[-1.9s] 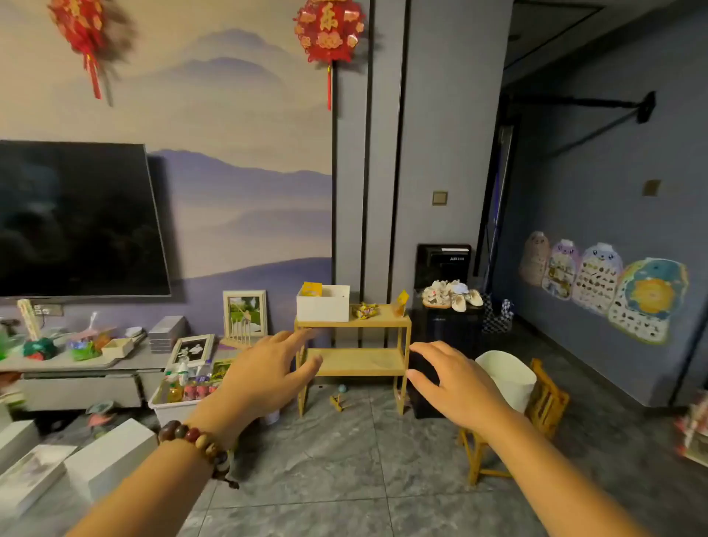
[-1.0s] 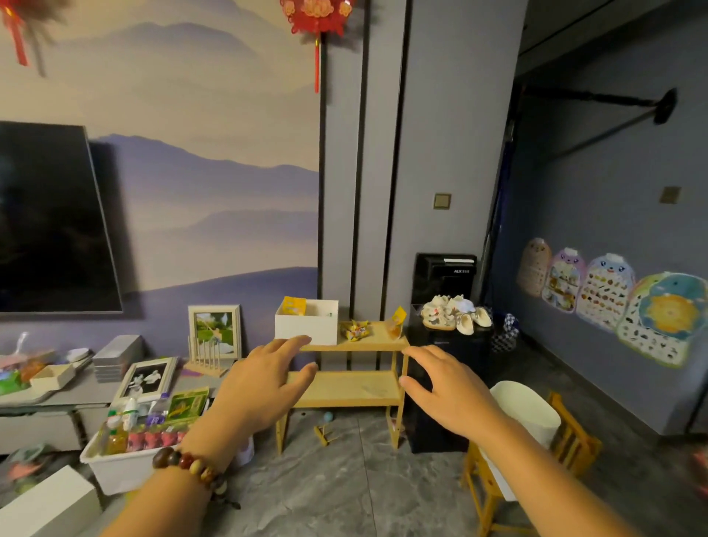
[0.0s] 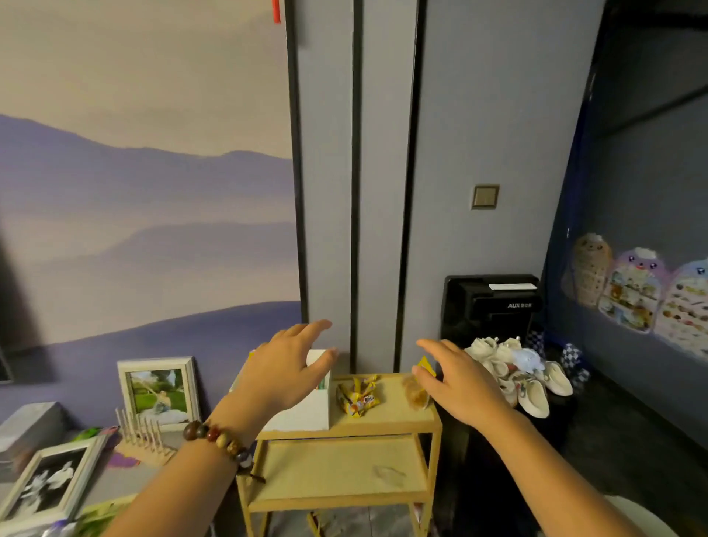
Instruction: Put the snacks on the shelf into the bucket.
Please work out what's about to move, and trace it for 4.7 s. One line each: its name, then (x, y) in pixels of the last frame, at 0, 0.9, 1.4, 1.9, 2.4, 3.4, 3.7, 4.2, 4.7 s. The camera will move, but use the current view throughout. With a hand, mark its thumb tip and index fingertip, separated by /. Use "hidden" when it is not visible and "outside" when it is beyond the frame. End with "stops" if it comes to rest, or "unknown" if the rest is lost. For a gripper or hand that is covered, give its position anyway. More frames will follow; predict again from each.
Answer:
bunch of small yellow snack packets: (357, 396) (357, 396) (363, 388) (359, 392) (375, 355) (645, 431) (677, 520) outside outside
yellow and clear snack pouch: (419, 384) (415, 373) (429, 402) (427, 403) (423, 380) (695, 531) outside outside outside
left hand: (339, 346)/(333, 315) (366, 323)/(362, 314) (380, 394)/(361, 377) (366, 400)/(362, 387) (380, 363)/(379, 352) (639, 441)/(650, 430) (677, 526)/(686, 514) outside outside/(649, 534)
right hand: (412, 361)/(415, 333) (406, 333)/(410, 326) (420, 370)/(431, 363) (423, 374)/(422, 375) (423, 351)/(423, 354) (691, 477)/(684, 477) outside outside outside

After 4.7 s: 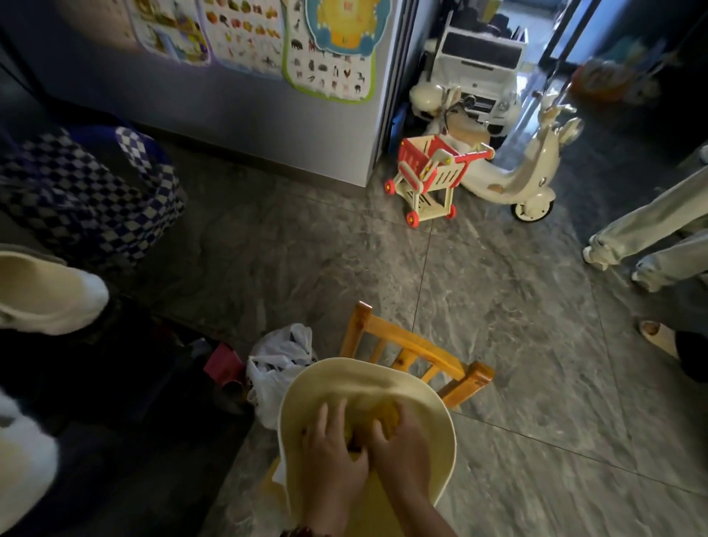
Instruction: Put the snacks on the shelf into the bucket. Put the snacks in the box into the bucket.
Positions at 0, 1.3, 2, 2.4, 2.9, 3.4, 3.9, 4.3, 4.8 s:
bunch of small yellow snack packets: (354, 434) hidden hidden hidden hidden hidden hidden hidden (332, 478)
yellow and clear snack pouch: (382, 420) hidden hidden hidden hidden hidden hidden hidden (399, 510)

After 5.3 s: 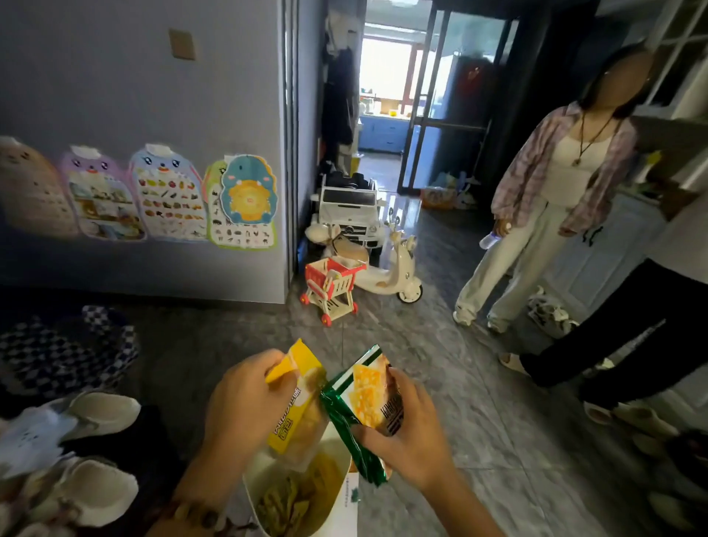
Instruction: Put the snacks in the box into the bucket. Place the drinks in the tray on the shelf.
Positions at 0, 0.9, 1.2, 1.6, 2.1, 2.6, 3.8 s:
yellow bread packet: (297, 404) (277, 416) (279, 450) (282, 464) (282, 455) (280, 436) hidden
green cracker pack: (365, 410) (304, 429) (302, 463) (303, 472) (297, 472) (297, 472) hidden
left hand: (289, 367)/(277, 384) (278, 402)/(274, 405) (279, 436)/(277, 439) (287, 453)/(283, 453) (279, 378)/(269, 363) (241, 334)/(219, 318) unknown
right hand: (352, 427)/(389, 361) (292, 438)/(314, 410) (291, 461)/(316, 447) (296, 465)/(314, 459) (292, 392)/(299, 372) (270, 331)/(270, 302) unknown

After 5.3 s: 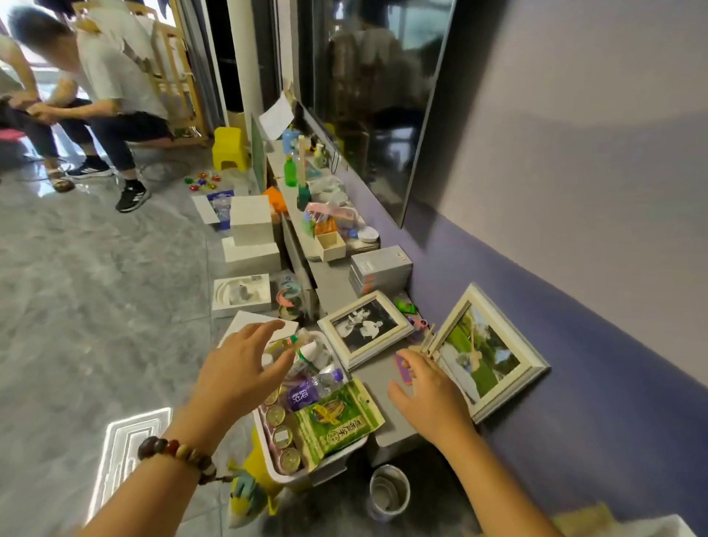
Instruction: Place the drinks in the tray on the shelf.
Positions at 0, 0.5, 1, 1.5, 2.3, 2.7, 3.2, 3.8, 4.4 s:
yellow drink bottle with white cap: (273, 390) (273, 390) (273, 390) (269, 381) (328, 314) (387, 324) outside hidden outside
water bottle with purple label: (313, 389) (313, 389) (308, 385) (301, 386) (373, 337) (459, 394) hidden hidden hidden
left hand: (298, 348)/(286, 318) (267, 340)/(268, 315) (271, 370)/(276, 351) (263, 370)/(268, 355) (330, 289)/(337, 263) (422, 289)/(433, 253) outside unknown
right hand: (389, 375)/(398, 343) (306, 354)/(317, 339) (328, 372)/(334, 358) (314, 375)/(316, 369) (383, 305)/(391, 296) (491, 335)/(509, 314) unknown

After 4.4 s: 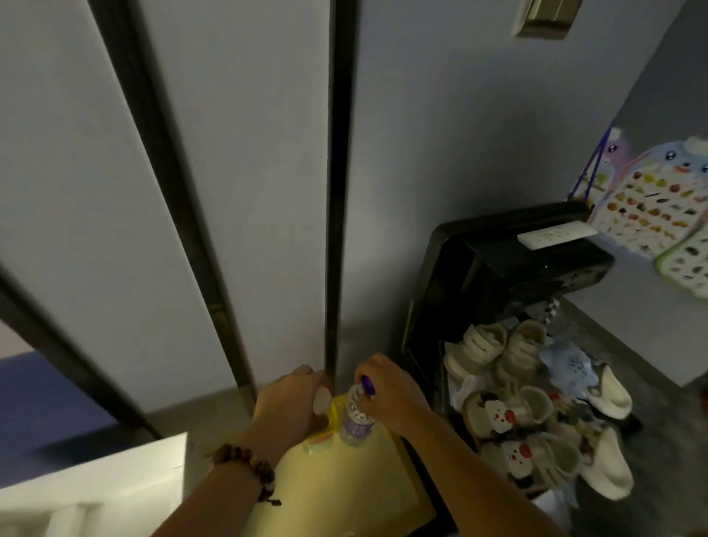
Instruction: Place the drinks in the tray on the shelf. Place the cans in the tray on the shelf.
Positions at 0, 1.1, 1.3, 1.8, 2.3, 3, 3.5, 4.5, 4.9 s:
water bottle with purple label: (358, 412) (358, 402) (358, 388) stops
left hand: (327, 414)/(331, 383) (305, 407)/(286, 370) (166, 506)/(127, 460) unknown
right hand: (353, 391)/(356, 376) (336, 371)/(333, 338) (233, 425)/(225, 380) unknown

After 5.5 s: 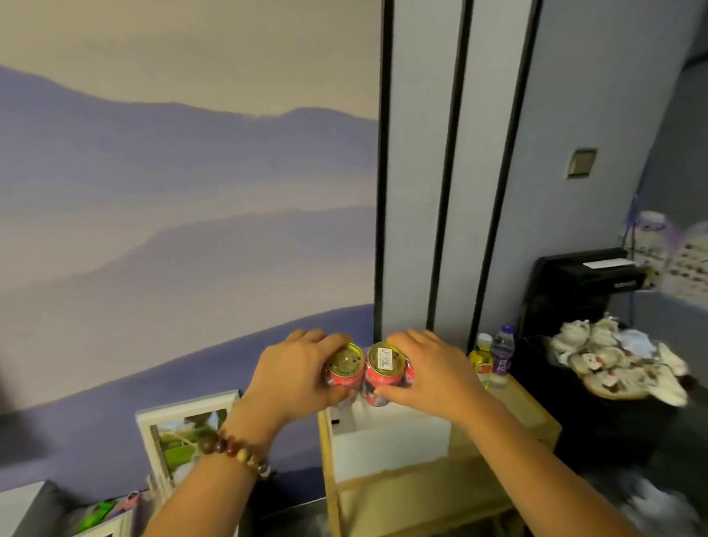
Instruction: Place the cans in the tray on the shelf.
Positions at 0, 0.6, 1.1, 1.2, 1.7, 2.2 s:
pack of pink cans with gold lids: (365, 370) (580, 350) (532, 365) (523, 369) (501, 384) (496, 391)
left hand: (356, 393)/(353, 342) (583, 365)/(563, 326) (536, 370)/(518, 345) (528, 372)/(510, 349) (505, 389)/(489, 370) (497, 396)/(484, 378)
right hand: (371, 393)/(381, 342) (594, 360)/(588, 326) (537, 368)/(539, 351) (527, 372)/(527, 353) (504, 388)/(500, 369) (501, 395)/(496, 376)

